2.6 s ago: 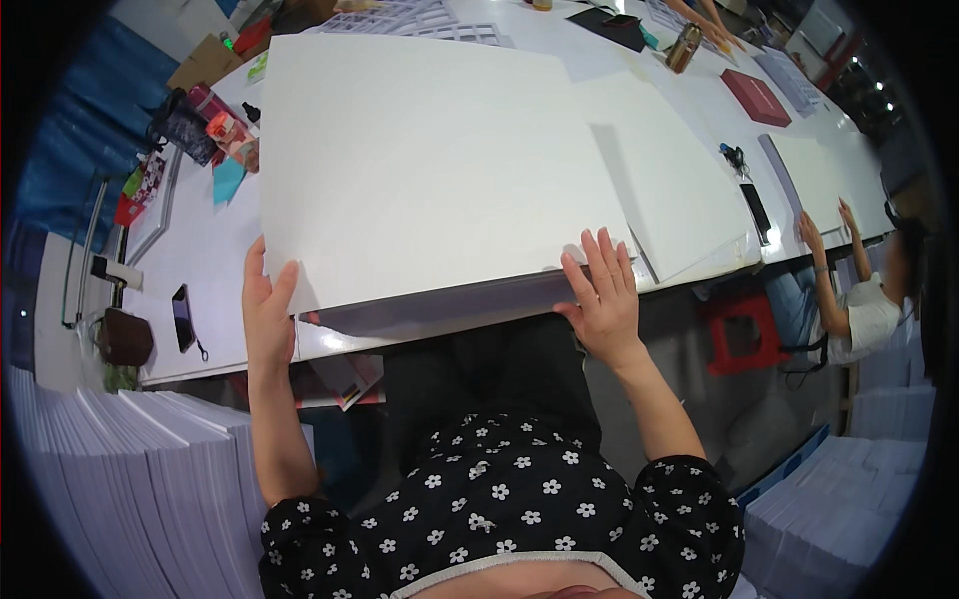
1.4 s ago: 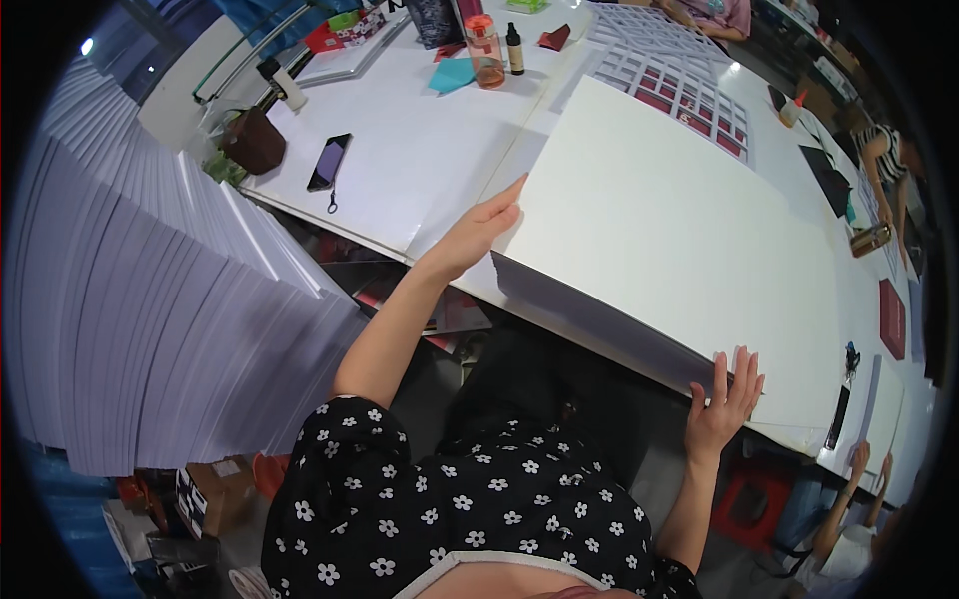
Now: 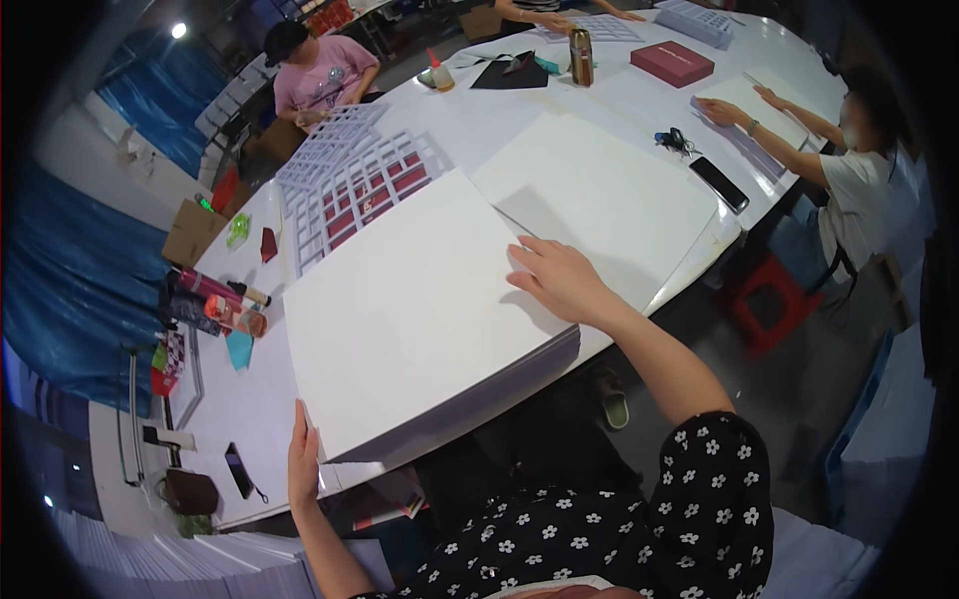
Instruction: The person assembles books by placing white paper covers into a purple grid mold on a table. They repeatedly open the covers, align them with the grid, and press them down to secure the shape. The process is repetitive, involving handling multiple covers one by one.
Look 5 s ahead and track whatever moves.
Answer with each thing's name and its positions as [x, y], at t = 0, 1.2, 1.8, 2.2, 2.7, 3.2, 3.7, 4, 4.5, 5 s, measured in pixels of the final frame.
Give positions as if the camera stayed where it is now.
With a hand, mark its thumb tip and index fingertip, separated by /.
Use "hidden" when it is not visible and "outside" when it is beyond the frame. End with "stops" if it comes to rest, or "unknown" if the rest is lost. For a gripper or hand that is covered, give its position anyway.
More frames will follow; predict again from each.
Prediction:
thick stack of white boards: [420, 322] [449, 304] [480, 283] [462, 308] [444, 300] [445, 300] [430, 316] [439, 313] [448, 294] [442, 302]
left hand: [314, 429]/[302, 402] [304, 342]/[299, 331] [309, 293]/[306, 286] [311, 294]/[306, 285] [307, 304]/[305, 292] [319, 339]/[314, 318] [316, 337]/[307, 317] [307, 345]/[317, 332] [334, 424]/[354, 415] [348, 418]/[363, 407]
right hand: [513, 278]/[519, 255] [480, 181]/[478, 159] [480, 180]/[487, 154] [404, 228]/[405, 197] [327, 363]/[309, 327] [487, 247]/[470, 216] [493, 425]/[459, 363] [442, 495]/[398, 458] [637, 267]/[609, 270] [602, 288]/[584, 284]

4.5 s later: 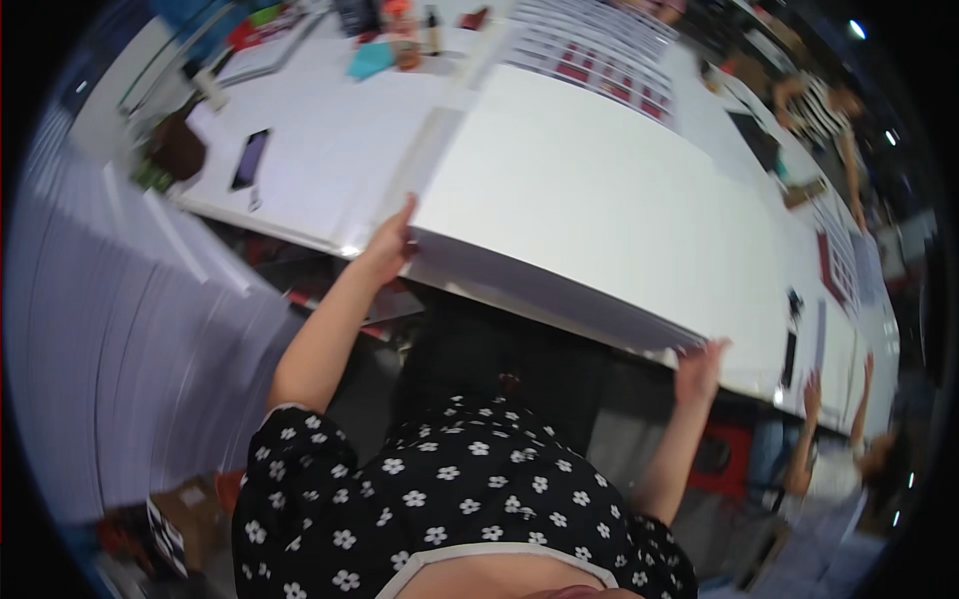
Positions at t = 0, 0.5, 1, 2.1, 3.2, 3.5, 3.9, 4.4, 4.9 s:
thick stack of white boards: [577, 202] [564, 202] [564, 245] [559, 255] [551, 240] [551, 223] [463, 200] [384, 176] [305, 149]
black smartphone with strap: [250, 157] [250, 157] [250, 157] [300, 122] [389, 79] stops
left hand: [408, 201]/[424, 210] [431, 209]/[444, 212] [400, 231]/[413, 236] [329, 136]/[293, 142] [380, 265]/[389, 274] [372, 260]/[384, 256] [305, 252]/[313, 253] [289, 251]/[291, 246] [302, 251]/[298, 243]
right hand: [726, 340]/[705, 319] [691, 324]/[678, 307] unknown

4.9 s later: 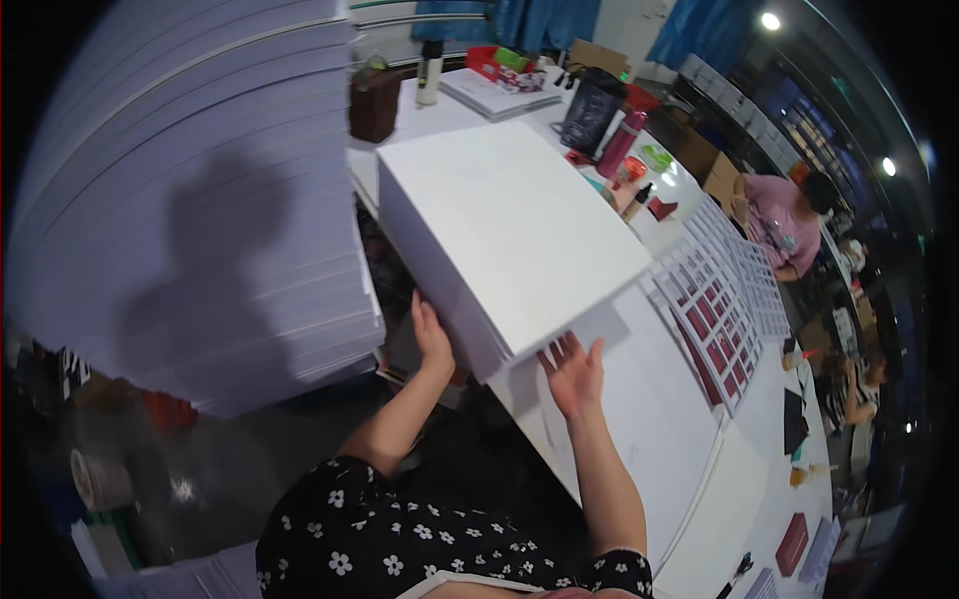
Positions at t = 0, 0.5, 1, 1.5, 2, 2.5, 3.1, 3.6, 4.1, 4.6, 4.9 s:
thick stack of white boards: [502, 232] [492, 199] [493, 190] stops
pale purple grid frame: [707, 317] [707, 317] [707, 317] [714, 325] [705, 382] [634, 432] [630, 440] [630, 440] [630, 440] [630, 440] hidden
white cover sheet: [719, 517] [719, 517] [719, 517] [719, 517] [719, 517] [719, 517] [717, 525] [718, 530] [718, 530] [679, 447] [642, 427]
left hand: [427, 306]/[423, 292] [474, 353]/[460, 351] [530, 403]/[535, 363] [548, 403]/[553, 369] [535, 378]/[537, 350] [514, 379]/[513, 359] [518, 366]/[518, 346] [545, 391]/[556, 374] [584, 421]/[597, 406] [578, 357]/[583, 366] [553, 382]/[557, 359]
right hand: [604, 338]/[565, 327] [541, 266]/[518, 263] [661, 338]/[693, 327] [692, 370]/[719, 328] [679, 447]/[717, 397] [586, 502]/[632, 466] [645, 565]/[668, 570] outside outside [662, 574]/[667, 563] [653, 544]/[664, 535]

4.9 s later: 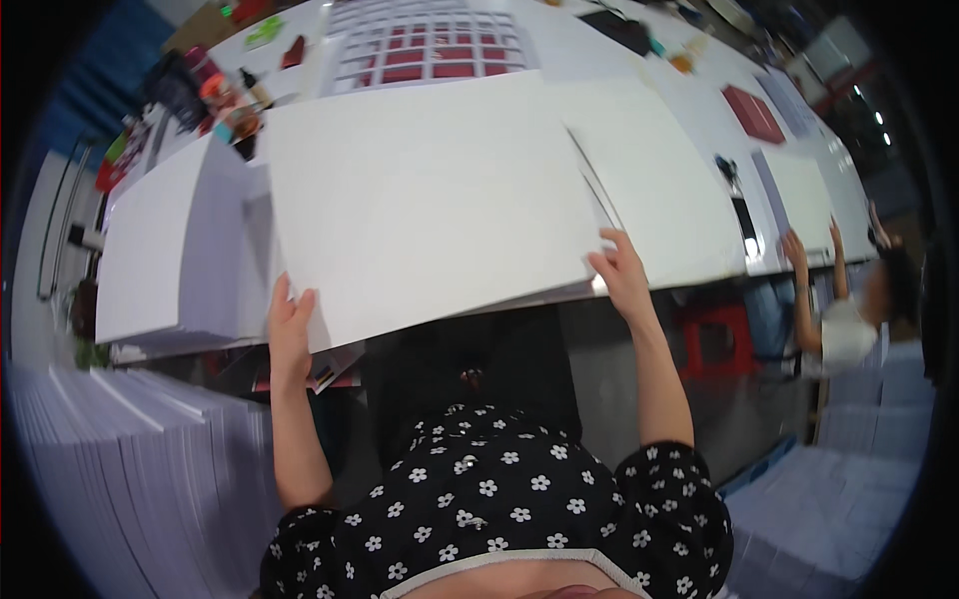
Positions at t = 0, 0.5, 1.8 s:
left hand: [311, 287]/[304, 264] [319, 265]/[314, 242] [329, 261]/[321, 240]
right hand: [592, 259]/[595, 240] [578, 279]/[584, 254] [536, 331]/[539, 286]

